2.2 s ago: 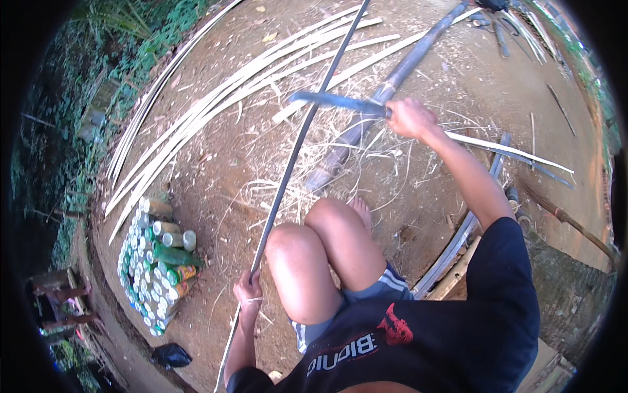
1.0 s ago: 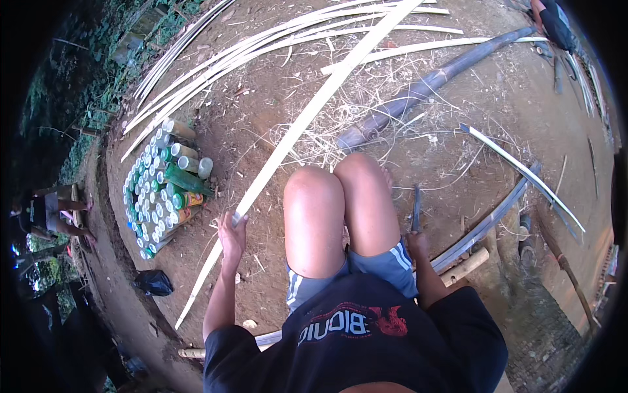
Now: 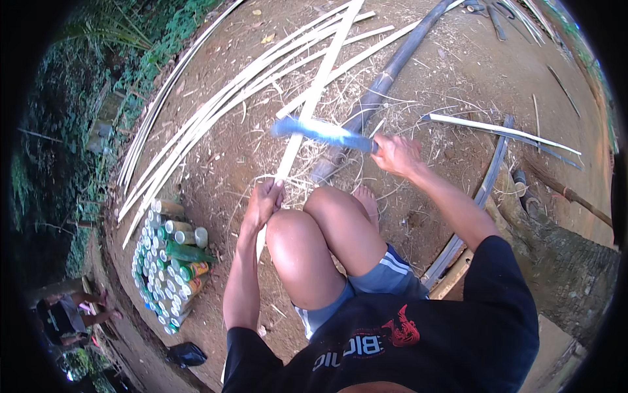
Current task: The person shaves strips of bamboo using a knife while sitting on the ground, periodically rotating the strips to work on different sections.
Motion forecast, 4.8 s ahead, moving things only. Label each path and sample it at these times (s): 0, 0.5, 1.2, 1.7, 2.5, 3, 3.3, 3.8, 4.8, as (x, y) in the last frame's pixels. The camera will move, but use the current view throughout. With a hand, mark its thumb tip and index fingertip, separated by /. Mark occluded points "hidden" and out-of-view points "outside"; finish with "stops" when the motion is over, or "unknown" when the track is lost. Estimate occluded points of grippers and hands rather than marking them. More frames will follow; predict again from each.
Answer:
machete with orange handle: (343, 138) (367, 84) (383, 69) (422, 33) (457, 27) (342, 169) (363, 118) (396, 71) (374, 66)
left hand: (281, 179)/(280, 195) (278, 185)/(278, 200) (264, 213)/(264, 226) (249, 242)/(248, 258) (238, 259)/(238, 278) (276, 187)/(274, 208) (279, 185)/(278, 206) (270, 207)/(269, 227) (245, 250)/(246, 269)
right hand: (380, 150)/(383, 143) (393, 109)/(394, 103) (414, 85)/(419, 86) (431, 65)/(436, 69) (458, 51)/(463, 63) (381, 180)/(384, 177) (395, 144)/(399, 142) (412, 108)/(414, 109) (415, 78)/(418, 79)

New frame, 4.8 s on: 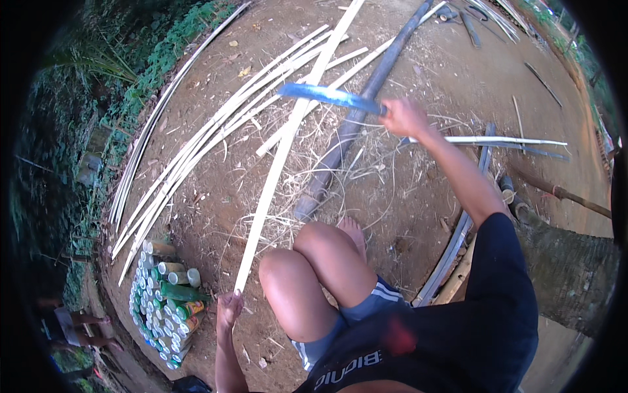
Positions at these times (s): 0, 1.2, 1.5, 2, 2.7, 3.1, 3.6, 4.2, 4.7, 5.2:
machete with orange handle: (348, 99) (303, 220) (310, 173) (312, 163) (420, 105) (398, 239) (403, 259) (337, 364) stops
long bamboo strip: (268, 192) (265, 213) (267, 206) (269, 192) (261, 196) (262, 194) (263, 216) (252, 262) (268, 270) (187, 229)
left hand: (237, 291)/(240, 309) (258, 228)/(259, 237) (262, 219)/(263, 228) (259, 226)/(260, 236) (243, 261)/(244, 266) (244, 267)/(234, 263) (256, 271)/(243, 269) (255, 278)/(244, 278) (272, 297)/(259, 293) (247, 300)/(234, 300)
right hand: (390, 107)/(393, 108) (353, 213)/(356, 208) (360, 181)/(358, 176) (376, 139)/(375, 138) (412, 126)/(414, 134) (397, 257)/(405, 256) (386, 226)/(391, 218) (362, 203)/(359, 191) (312, 173)/(297, 152) (369, 207)/(379, 199)

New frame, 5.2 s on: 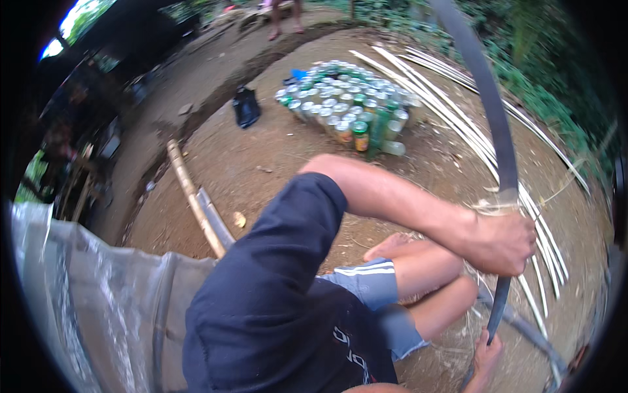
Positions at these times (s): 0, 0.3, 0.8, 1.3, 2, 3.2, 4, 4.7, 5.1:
machete with orange handle: (475, 343) (475, 343) (475, 343) (475, 343) (475, 343) (459, 336) (525, 337) (485, 285) (480, 287)
long bamboo strip: (507, 196) (561, 280) hidden (588, 262) (446, 229) (456, 223) (458, 250) (457, 264) (453, 263)
left hand: (498, 265)/(500, 256) (573, 269)/(598, 263) (460, 389)/(467, 378) (548, 285)/(543, 295) (408, 217)/(399, 223) (414, 212)/(408, 216) (384, 246)/(385, 246) (427, 264)/(424, 258) (415, 266)/(409, 272)
right hand: (484, 332)/(483, 337) (511, 334)/(503, 336) unknown

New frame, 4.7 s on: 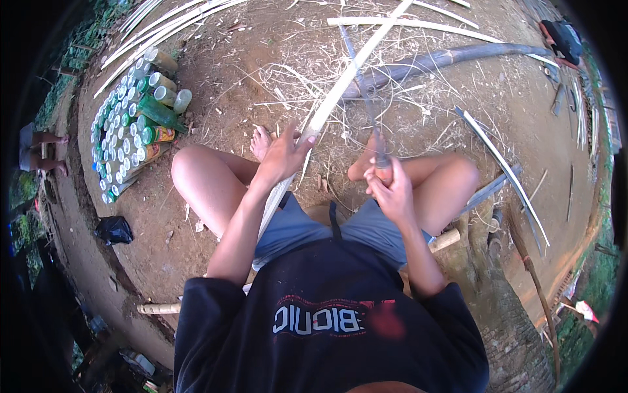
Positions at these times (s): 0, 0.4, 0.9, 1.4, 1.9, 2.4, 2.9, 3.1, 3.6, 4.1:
machete with orange handle: (371, 110) (358, 139) (342, 146) (356, 129) (378, 96) (394, 85) (378, 92) (377, 96) (377, 96) (368, 91)
long bamboo strip: (332, 100) (327, 107) (318, 111) (313, 117) (306, 122) (298, 134) (288, 134) (298, 122) (327, 91) (322, 100)
left hand: (306, 140)/(300, 136) (299, 157)/(304, 164) (286, 168)/(292, 174) (270, 190)/(275, 198) (247, 223)/(252, 230) (237, 246)/(241, 253) (232, 243)/(230, 243) (229, 218)/(219, 229) (305, 125)/(307, 125) (288, 155)/(290, 166)
right hand: (369, 172)/(374, 167) (380, 165)/(389, 158) (383, 162)/(384, 159) (385, 150)/(386, 148) (389, 135)/(388, 134) (399, 121)/(398, 118) (382, 125)/(384, 125) (379, 127)/(384, 129) stops

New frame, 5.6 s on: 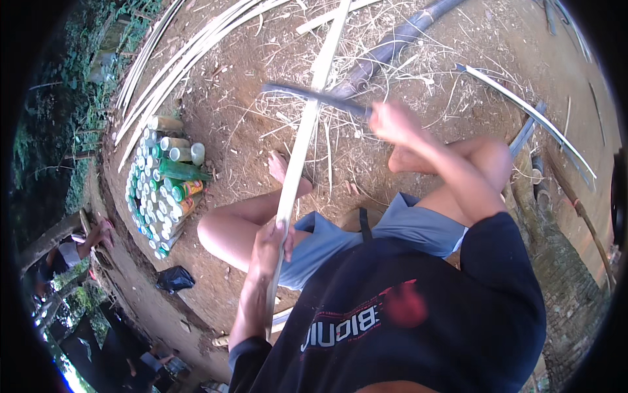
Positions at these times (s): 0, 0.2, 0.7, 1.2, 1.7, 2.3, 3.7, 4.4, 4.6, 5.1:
machete with orange handle: (334, 101) (332, 175) (349, 110) (334, 173) (334, 158) (344, 67) (337, 174) (340, 167) (355, 82) (343, 102)
long bamboo strip: (305, 130) (308, 125) (307, 130) (306, 137) (302, 139) (288, 149) (304, 149) (297, 153) (296, 160) (297, 168)
left hand: (281, 222)/(291, 230) (285, 204)/(297, 213) (289, 208)/(296, 219) (285, 224)/(292, 233) (280, 234)/(286, 243) (270, 261)/(277, 270) (282, 227)/(288, 247) (284, 237)/(285, 254) (284, 258)/(285, 273) (284, 298)/(279, 311)
right hand: (375, 120)/(377, 120) (378, 168)/(379, 165) (389, 144)/(391, 145) (388, 148)/(388, 146) (385, 143)/(384, 139) (381, 90)/(381, 94) (378, 189)/(379, 179) (391, 136)/(390, 135) (394, 107)/(394, 106) (386, 92)/(386, 88)

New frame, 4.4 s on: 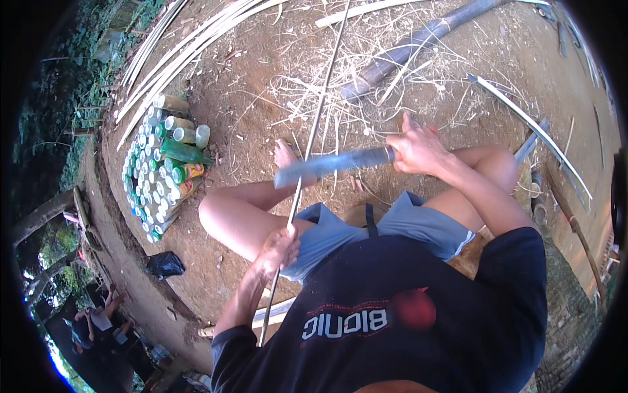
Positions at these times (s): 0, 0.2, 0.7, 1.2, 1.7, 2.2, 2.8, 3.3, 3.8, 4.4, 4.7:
machete with orange handle: (351, 159) (373, 78) (358, 96) (391, 86) (361, 134) (368, 129) (362, 154) (358, 177) (363, 142) (348, 84) (364, 58)
long bamboo strip: (311, 140) (309, 147) (306, 157) (307, 156) (313, 168) (312, 170) (311, 177) (310, 166) (307, 177) (308, 113) (314, 93)
left hand: (290, 224)/(290, 243) (288, 247)/(287, 263) (282, 289)/(276, 303) (283, 257)/(292, 273) (288, 262)/(295, 282) (286, 268)/(293, 288) (287, 266)/(294, 286) (284, 265)/(290, 286) (283, 268)/(290, 290) (271, 281)/(277, 299) (260, 284)/(267, 297)
right hand: (404, 133)/(403, 133) (409, 106)/(408, 105) (401, 91)/(402, 88) (409, 122)/(420, 125) (394, 165)/(397, 156) (399, 150)/(404, 147) (398, 163)/(402, 159) (396, 164)/(400, 159) (399, 157)/(403, 153) (381, 110)/(382, 108) (384, 88)/(386, 84)

